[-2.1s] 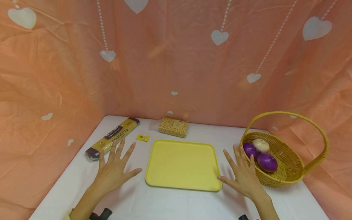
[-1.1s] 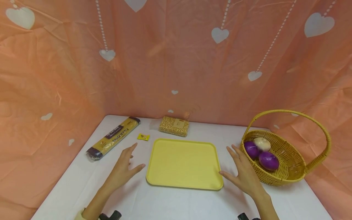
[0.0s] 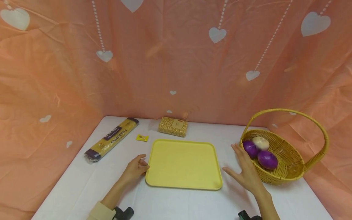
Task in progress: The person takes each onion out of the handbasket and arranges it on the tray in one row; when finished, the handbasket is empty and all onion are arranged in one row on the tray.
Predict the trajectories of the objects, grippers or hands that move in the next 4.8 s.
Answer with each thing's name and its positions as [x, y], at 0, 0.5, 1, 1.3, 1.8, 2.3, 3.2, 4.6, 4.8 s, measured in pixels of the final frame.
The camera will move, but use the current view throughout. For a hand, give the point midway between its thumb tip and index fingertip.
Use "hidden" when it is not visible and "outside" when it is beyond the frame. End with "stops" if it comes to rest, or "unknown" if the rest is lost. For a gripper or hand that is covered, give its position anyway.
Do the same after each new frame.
right hand: [226, 158] [233, 155] [241, 152] [245, 151] [253, 151] [256, 151] [265, 148] [266, 151] [265, 151]

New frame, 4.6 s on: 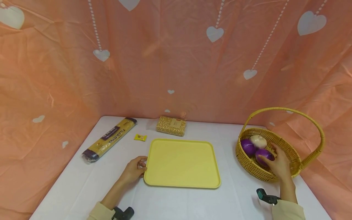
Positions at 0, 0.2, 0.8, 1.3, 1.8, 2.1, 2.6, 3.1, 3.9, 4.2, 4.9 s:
purple onion: [265, 158] [265, 157] [264, 156] [265, 157] [265, 153] [265, 150] [259, 146] [251, 145] [240, 143] [234, 143] [220, 145]
right hand: [264, 149] [263, 150] [262, 153] [262, 154] [262, 152] [263, 149] [259, 144] [248, 143] [237, 142] [231, 141] [217, 143]

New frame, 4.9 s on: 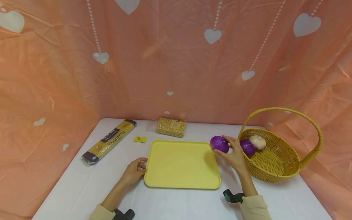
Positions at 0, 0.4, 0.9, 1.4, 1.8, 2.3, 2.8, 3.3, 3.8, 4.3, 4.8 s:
purple onion: [219, 145] [212, 146] [203, 147] [193, 148] [187, 148] [181, 148] [174, 149] [168, 151] [163, 154] [159, 155] [160, 156]
right hand: [217, 144] [209, 145] [200, 146] [189, 147] [183, 148] [177, 148] [170, 149] [164, 151] [159, 153] [155, 154] [155, 155]

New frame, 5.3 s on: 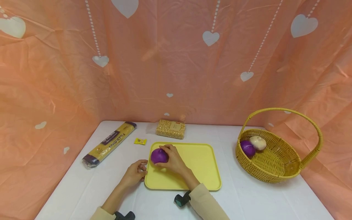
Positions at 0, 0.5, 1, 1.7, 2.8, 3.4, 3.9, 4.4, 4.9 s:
right hand: [155, 156] [156, 155] [160, 152] [176, 147] [199, 145] [210, 145] [220, 145] [231, 144] [238, 144]

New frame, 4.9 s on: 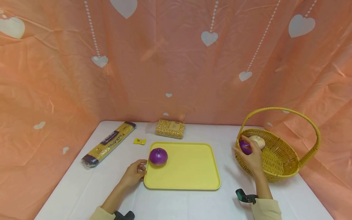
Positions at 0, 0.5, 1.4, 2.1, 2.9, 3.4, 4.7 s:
right hand: [237, 143] [242, 142] [248, 141] [249, 140] [249, 139] [247, 141] [244, 144]

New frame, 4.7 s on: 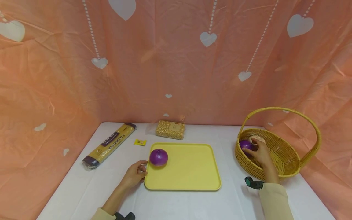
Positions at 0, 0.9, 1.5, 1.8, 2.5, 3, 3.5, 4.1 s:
purple onion: [247, 147] [247, 147] [248, 147] [248, 146] [252, 142] [251, 139] [246, 137] [236, 136]
right hand: [245, 144] [245, 146] [244, 146] [245, 144] [252, 141] [250, 137] [244, 136] [235, 136]

